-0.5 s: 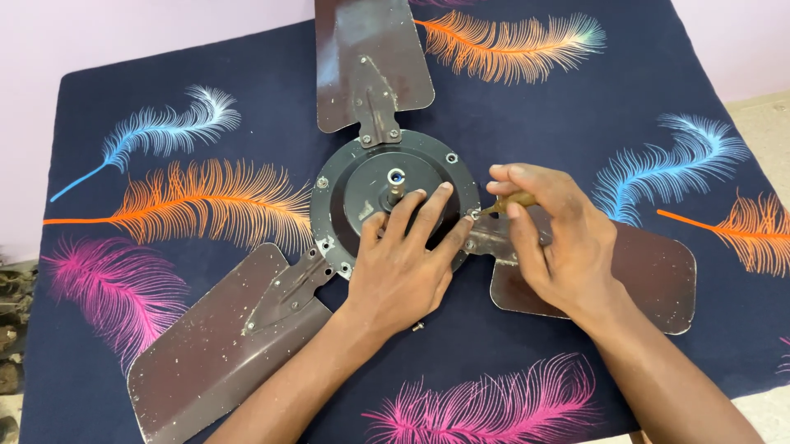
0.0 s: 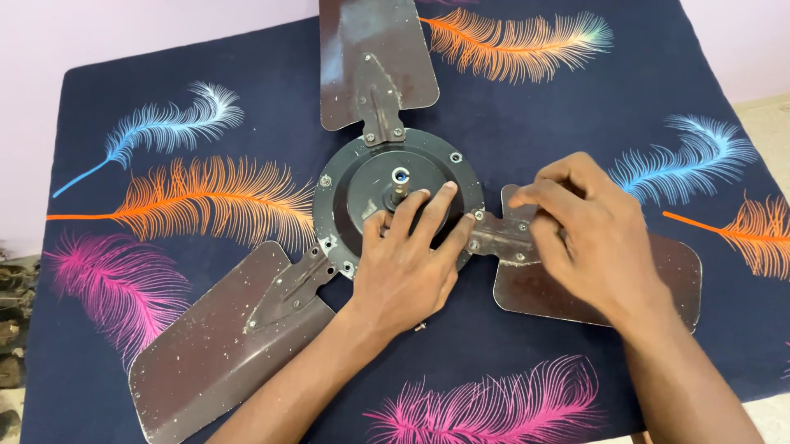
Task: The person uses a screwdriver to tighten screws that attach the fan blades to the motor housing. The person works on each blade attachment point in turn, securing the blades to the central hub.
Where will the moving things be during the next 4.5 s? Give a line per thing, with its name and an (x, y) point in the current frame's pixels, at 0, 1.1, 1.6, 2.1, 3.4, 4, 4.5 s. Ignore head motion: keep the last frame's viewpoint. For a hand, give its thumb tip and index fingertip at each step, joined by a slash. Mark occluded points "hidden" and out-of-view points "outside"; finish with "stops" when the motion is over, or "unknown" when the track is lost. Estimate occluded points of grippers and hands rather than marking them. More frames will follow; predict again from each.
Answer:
small screwdriver with translucent yellow handle: hidden hidden hidden (548, 210) (514, 207) (563, 192) hidden
right hand: (549, 214)/(524, 199) (514, 243)/(488, 210) (535, 207)/(512, 175) (556, 200)/(583, 194) (514, 209)/(526, 175) (547, 215)/(514, 191) (508, 229)/(488, 206)

